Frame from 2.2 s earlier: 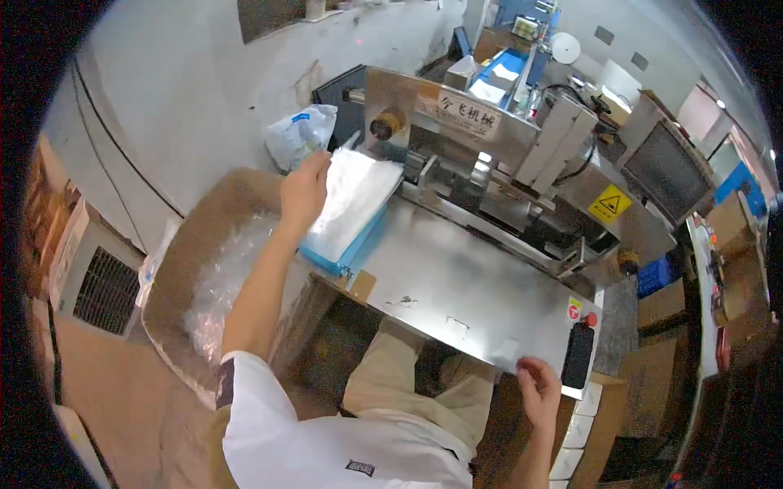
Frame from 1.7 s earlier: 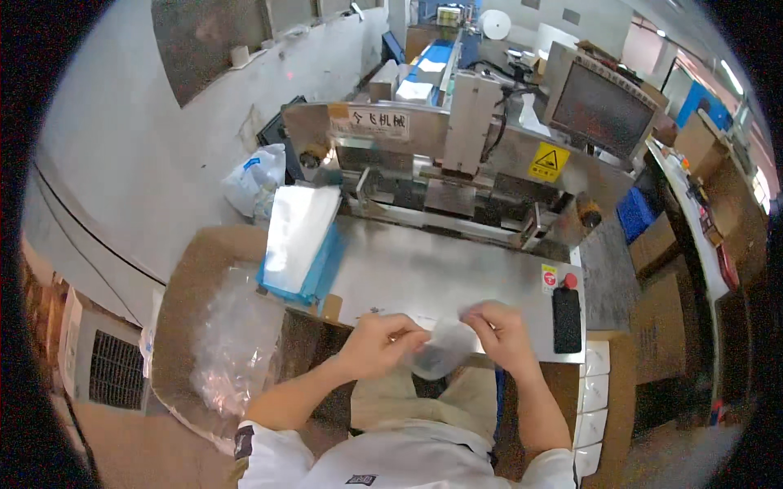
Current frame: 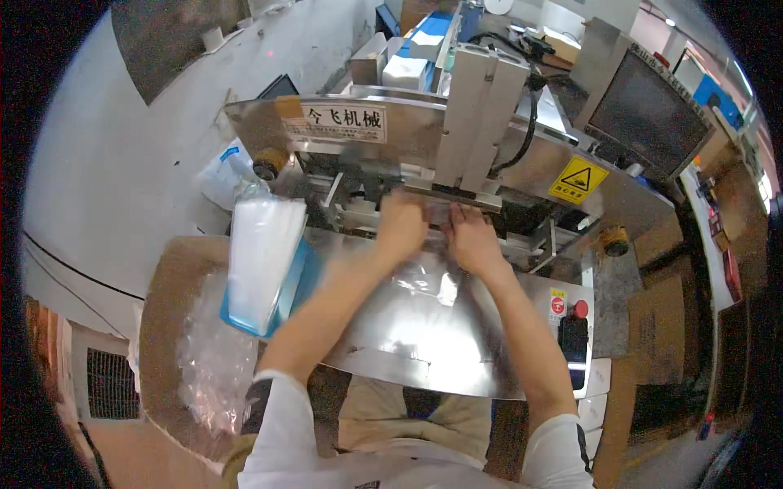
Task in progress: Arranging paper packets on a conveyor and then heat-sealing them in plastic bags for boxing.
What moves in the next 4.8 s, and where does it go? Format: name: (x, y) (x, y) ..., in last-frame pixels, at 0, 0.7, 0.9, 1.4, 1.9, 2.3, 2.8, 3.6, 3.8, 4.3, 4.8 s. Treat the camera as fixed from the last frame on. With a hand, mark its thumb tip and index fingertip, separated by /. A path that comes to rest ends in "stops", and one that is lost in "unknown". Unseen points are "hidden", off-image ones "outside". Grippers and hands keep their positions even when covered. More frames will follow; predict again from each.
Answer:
white paper packet: hidden hidden hidden (428, 273) (428, 273) (431, 271) (454, 334) outside outside hidden hidden
left hand: (434, 224)/(425, 206) (444, 342)/(428, 309) (442, 338)/(422, 304) (424, 326)/(386, 291) (412, 317)/(380, 286) (410, 241)/(405, 244) (418, 354)/(413, 311) (424, 220)/(411, 212) (442, 277)/(436, 260) (208, 276)/(203, 248) (239, 239)/(224, 227)
right hand: (451, 230)/(456, 214) (452, 217)/(460, 199) (454, 211)/(459, 199) (465, 215)/(471, 202) (488, 322)/(496, 292) (459, 265)/(471, 251) (455, 360)/(496, 308) outside/(608, 488) outside (557, 481)/(557, 483) (578, 409)/(581, 397)

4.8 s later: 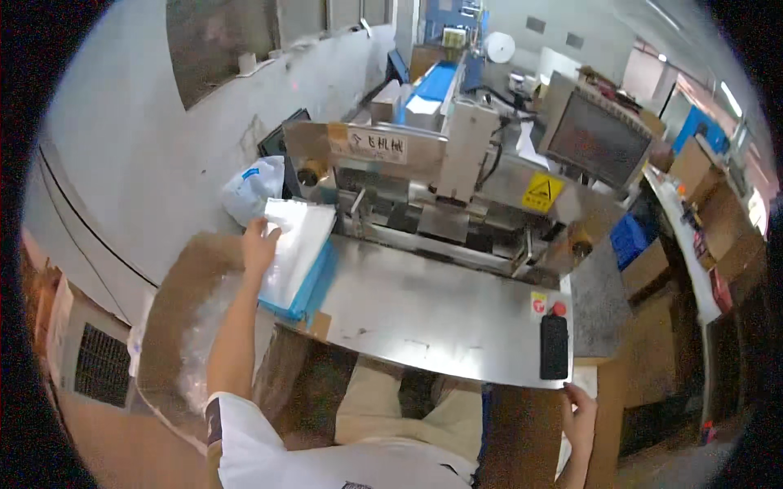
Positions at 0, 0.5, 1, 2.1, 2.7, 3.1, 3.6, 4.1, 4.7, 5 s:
clear plastic bag: (294, 244) (379, 233) (436, 381) (466, 356) (456, 362) (462, 365) (448, 329) (437, 262) (442, 263) (448, 262)
left hand: (284, 230)/(271, 218) (354, 254)/(358, 245) (426, 341)/(413, 351) (458, 342)/(456, 318) (446, 339)/(430, 362) (449, 370)/(456, 359) (427, 303)/(418, 305) (435, 210)/(434, 207) (454, 324)/(440, 294) (454, 326)/(441, 298)
right hand: (570, 397)/(573, 387) (514, 343)/(529, 309) (482, 324)/(481, 322) (496, 339)/(495, 331) (487, 366)/(489, 355) (482, 374)/(485, 365) (483, 323)/(486, 320) (474, 228)/(473, 225) (459, 240)/(466, 219) (462, 235)/(469, 217)

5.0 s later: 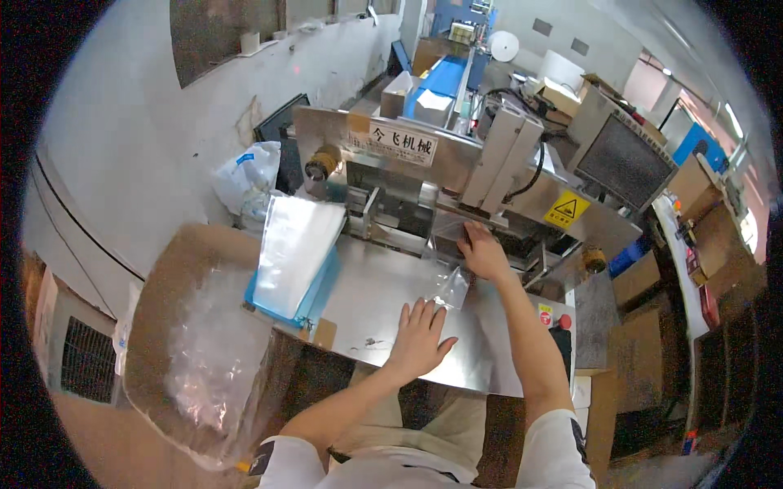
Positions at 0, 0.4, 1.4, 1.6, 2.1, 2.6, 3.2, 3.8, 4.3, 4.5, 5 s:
white paper packet: hidden hidden (448, 275) (445, 274) (488, 315) (568, 352) (577, 353) stops
clear plastic bag: hidden hidden hidden hidden hidden hidden hidden hidden (290, 245) (322, 205) (446, 395)
left hand: (457, 338)/(444, 308) (453, 333)/(438, 302) (427, 278)/(406, 263) (430, 259)/(410, 253) (472, 338)/(463, 301) (326, 243)/(308, 219) (483, 279)/(468, 270) (194, 273)/(190, 257) (265, 217)/(263, 217) (315, 234)/(318, 224) (424, 382)/(423, 376)
right hand: (465, 241)/(472, 223) (469, 236)/(474, 226) (486, 299)/(491, 286) (469, 276)/(476, 270) (495, 327)/(518, 300) (589, 357)/(592, 351) (497, 395)/(501, 375) (495, 392)/(497, 374) (499, 397)/(501, 378) (503, 381)/(517, 354) (481, 370)/(486, 366)

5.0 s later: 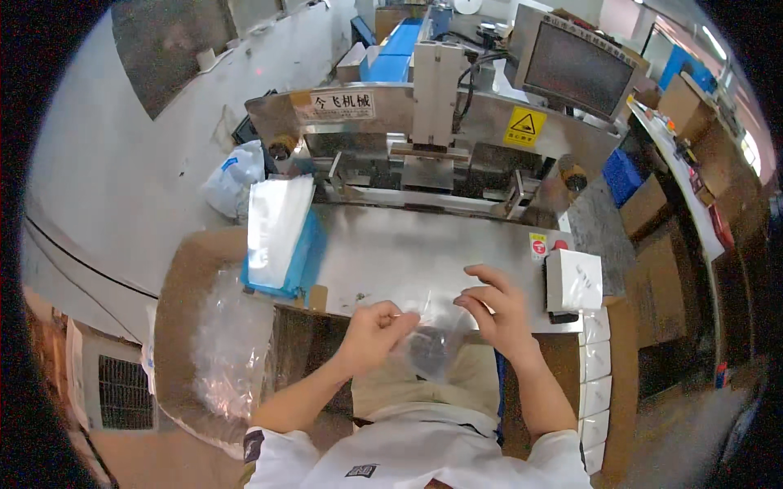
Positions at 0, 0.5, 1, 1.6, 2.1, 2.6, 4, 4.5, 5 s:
clear plastic bag: (434, 339) (436, 318) (424, 272) (429, 222) (424, 221) (430, 212) hidden hidden hidden
white paper packet: hidden hidden hidden hidden hidden hidden (419, 221) (462, 304) (516, 283)
left hand: (412, 329)/(412, 323) (426, 329)/(427, 320) (408, 239)/(400, 241) (420, 200)/(414, 188) (443, 280)/(424, 252) (440, 276)/(419, 248) (412, 203)/(403, 205) (396, 300)/(401, 265) (457, 216)/(437, 217)
right hand: (462, 305)/(467, 301) (462, 327)/(466, 322) (461, 245)/(461, 244) (441, 197)/(444, 186) (437, 189)/(441, 171) (446, 181)/(446, 165) (439, 212)/(454, 206) (470, 322)/(501, 281) (524, 292)/(544, 266)

